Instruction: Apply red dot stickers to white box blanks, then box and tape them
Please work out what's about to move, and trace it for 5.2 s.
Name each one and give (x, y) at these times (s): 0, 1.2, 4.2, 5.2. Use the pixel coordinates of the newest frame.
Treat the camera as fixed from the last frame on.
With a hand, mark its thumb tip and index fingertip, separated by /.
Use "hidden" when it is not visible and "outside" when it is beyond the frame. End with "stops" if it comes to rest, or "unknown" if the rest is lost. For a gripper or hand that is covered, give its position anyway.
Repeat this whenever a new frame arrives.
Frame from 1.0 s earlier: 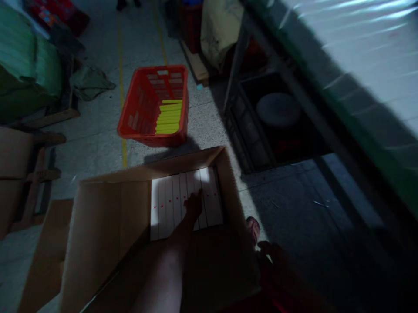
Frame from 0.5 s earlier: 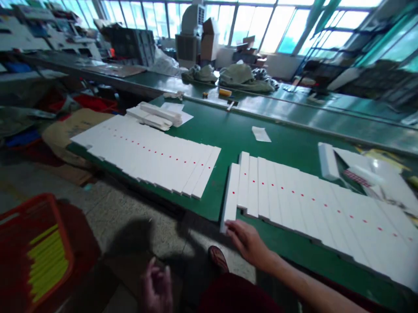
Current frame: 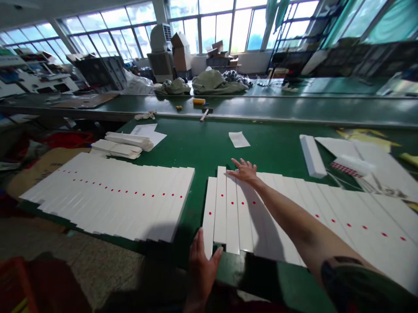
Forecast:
bunch of five white boxes with red dots: (233, 211) (228, 239) hidden outside
left hand: (216, 248)/(201, 229) (210, 283)/(192, 257) unknown
right hand: (227, 172)/(232, 161) (198, 193)/(198, 182) unknown

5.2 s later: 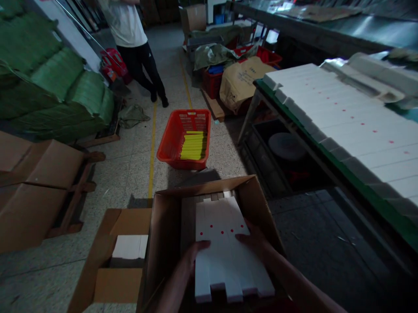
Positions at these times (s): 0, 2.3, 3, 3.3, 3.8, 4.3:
bunch of five white boxes with red dots: (224, 243) (225, 220) (228, 218) stops
right hand: (239, 236)/(236, 221) (230, 215)/(233, 212) (301, 279)/(289, 259) unknown

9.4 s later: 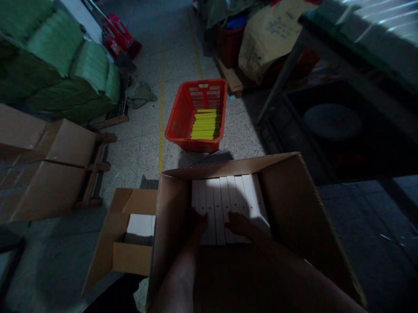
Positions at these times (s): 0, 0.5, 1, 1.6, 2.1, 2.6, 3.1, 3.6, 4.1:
left hand: (205, 213)/(191, 208) (242, 235)/(235, 227) unknown

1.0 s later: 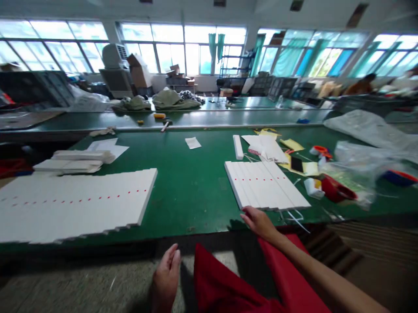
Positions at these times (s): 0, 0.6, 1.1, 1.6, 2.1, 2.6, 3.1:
bunch of four white boxes with red dots: (242, 183) (247, 180) (241, 185) (230, 191) (186, 238) hidden outside
left hand: (177, 251)/(176, 245) (245, 192)/(230, 184) (240, 202)/(225, 191) (227, 208)/(213, 196) (189, 257)/(168, 240) unknown
right hand: (242, 215)/(242, 213) (253, 188)/(262, 181) (243, 195)/(251, 187) unknown

